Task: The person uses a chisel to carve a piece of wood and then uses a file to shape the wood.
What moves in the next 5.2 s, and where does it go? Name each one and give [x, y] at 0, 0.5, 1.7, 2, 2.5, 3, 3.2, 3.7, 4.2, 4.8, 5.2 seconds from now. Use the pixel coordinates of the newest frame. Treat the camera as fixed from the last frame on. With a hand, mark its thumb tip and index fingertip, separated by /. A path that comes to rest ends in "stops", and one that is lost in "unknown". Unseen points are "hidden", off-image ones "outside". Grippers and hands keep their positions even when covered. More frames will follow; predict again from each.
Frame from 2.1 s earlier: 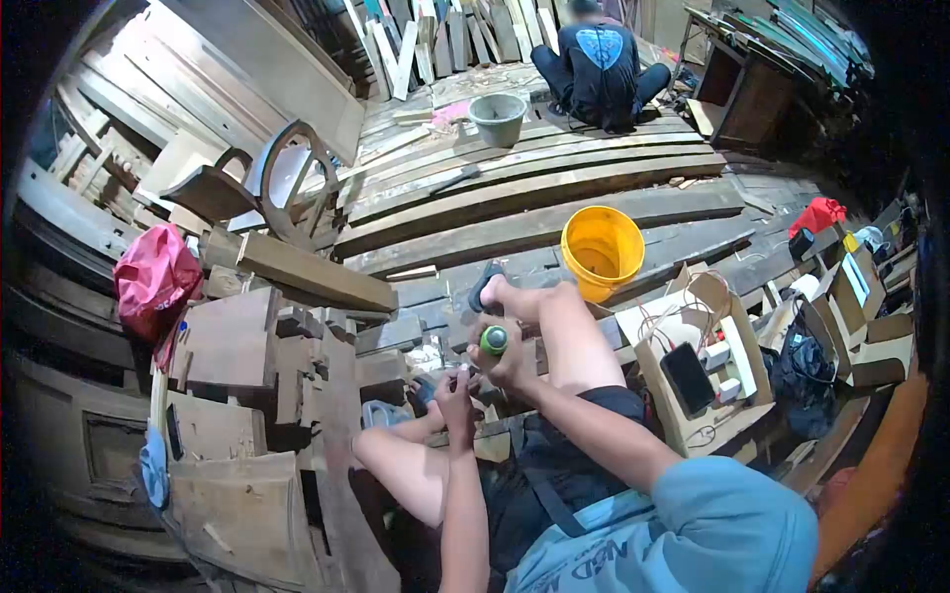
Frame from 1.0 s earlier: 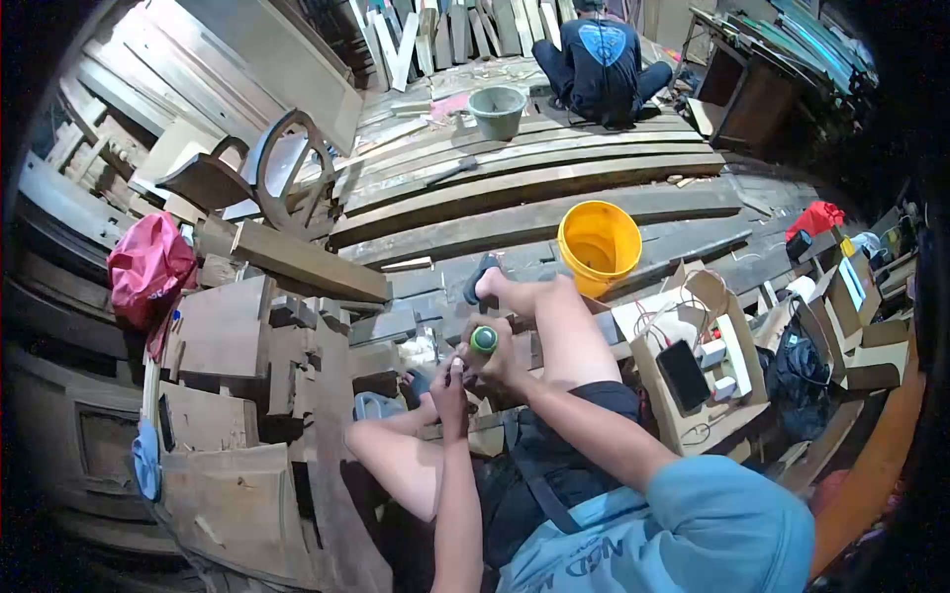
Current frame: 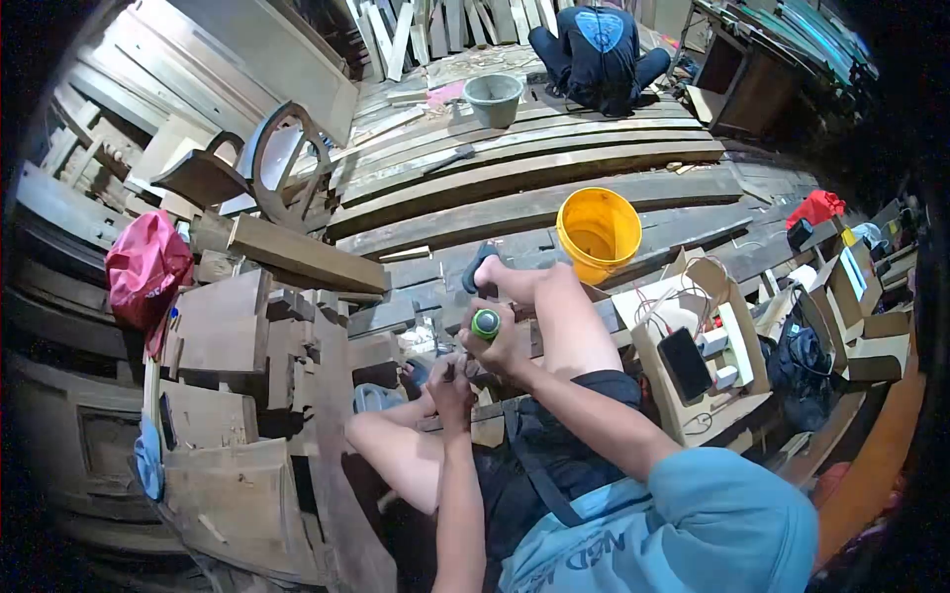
green-handled chisel blade: [481, 335] [487, 328] [475, 348] [473, 348] [505, 311] [487, 321] [446, 339] [452, 344] [476, 328] [494, 351] [521, 379]
small wooden peg: [450, 369] [446, 368] [448, 369] [448, 369] [421, 373] [414, 367] [419, 367] [423, 369] [420, 368] [446, 356] [446, 343]
left hand: [462, 357]/[462, 359] [457, 359]/[454, 357] [456, 358]/[451, 361] [456, 362]/[454, 364] [423, 356]/[423, 368] [422, 356]/[427, 358] [421, 356]/[424, 359] [419, 356]/[428, 360] [424, 353]/[427, 359] [446, 353]/[447, 339] [441, 343]/[457, 350]
right hand: [461, 331]/[472, 329] [463, 324]/[475, 323] [454, 343]/[465, 340] [454, 343]/[466, 339] [483, 302]/[495, 293] [465, 313]/[475, 310] [438, 340]/[439, 324] [440, 349]/[445, 343] [450, 323]/[453, 318] [492, 335]/[497, 321] [535, 393]/[539, 371]

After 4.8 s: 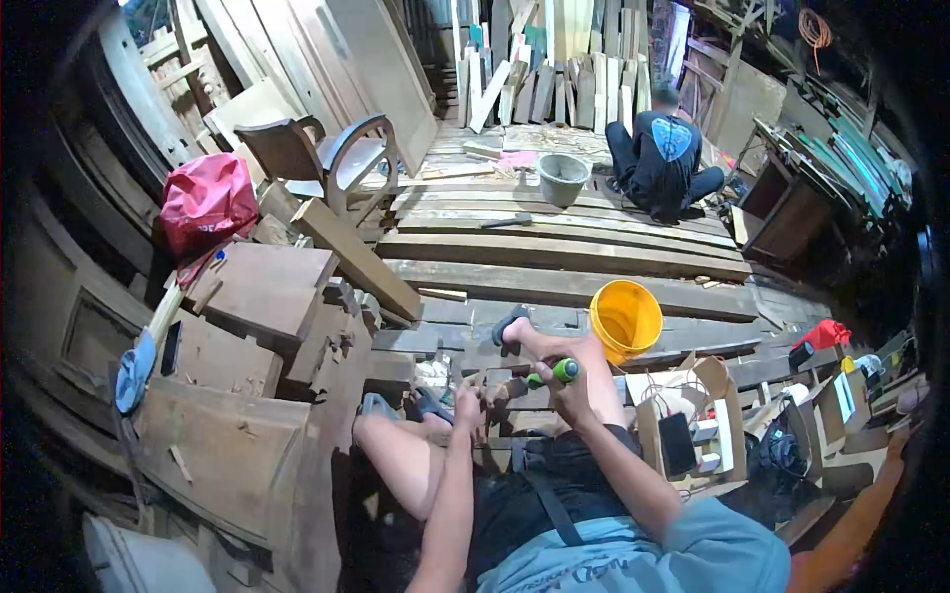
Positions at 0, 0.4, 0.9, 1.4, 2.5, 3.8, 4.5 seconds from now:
green-handled chisel blade: [534, 381] [552, 409] [572, 406] [573, 403] [561, 419] [536, 430] [546, 424]
small wooden peg: [477, 384] [485, 371] [478, 369] [483, 374] [485, 389] [507, 413] [506, 407]
left hand: [477, 381]/[482, 370] [481, 369]/[492, 379] [483, 367]/[492, 375] [487, 367]/[492, 381] [487, 396]/[495, 391] [508, 411]/[519, 419] [511, 417]/[523, 414]
right hand: [538, 367]/[543, 357] [562, 422]/[568, 406] [592, 411]/[582, 399] [600, 404]/[587, 394] [582, 436]/[583, 419] [555, 458]/[553, 432] [573, 451]/[570, 429]

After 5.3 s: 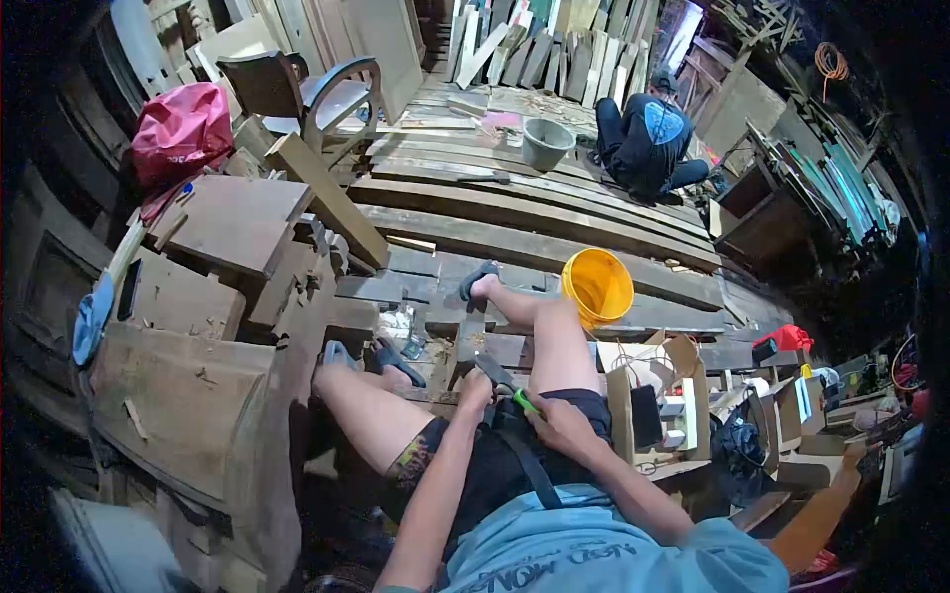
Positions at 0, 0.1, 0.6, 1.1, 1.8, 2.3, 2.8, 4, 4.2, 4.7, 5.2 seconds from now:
left hand: [491, 366]/[502, 375] [491, 368]/[503, 376] [486, 363]/[498, 374] [484, 372]/[493, 384] [483, 375]/[492, 386] [486, 378]/[496, 384] [486, 379]/[496, 380] [497, 382]/[505, 389] [491, 386]/[496, 386] [497, 387]/[490, 381] [482, 381]/[481, 384]

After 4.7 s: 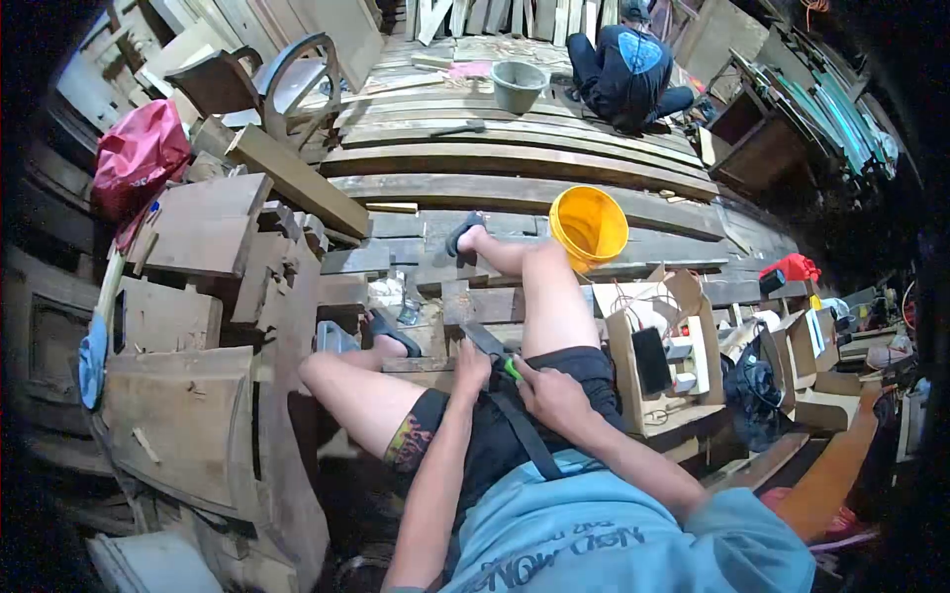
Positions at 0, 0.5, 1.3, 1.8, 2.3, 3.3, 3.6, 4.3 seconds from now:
left hand: [488, 347]/[482, 341] [472, 342]/[472, 344] [469, 341]/[481, 336] [469, 339]/[480, 337] [467, 336]/[474, 342] [460, 333]/[465, 343] [462, 337]/[462, 341] [465, 337]/[468, 346]

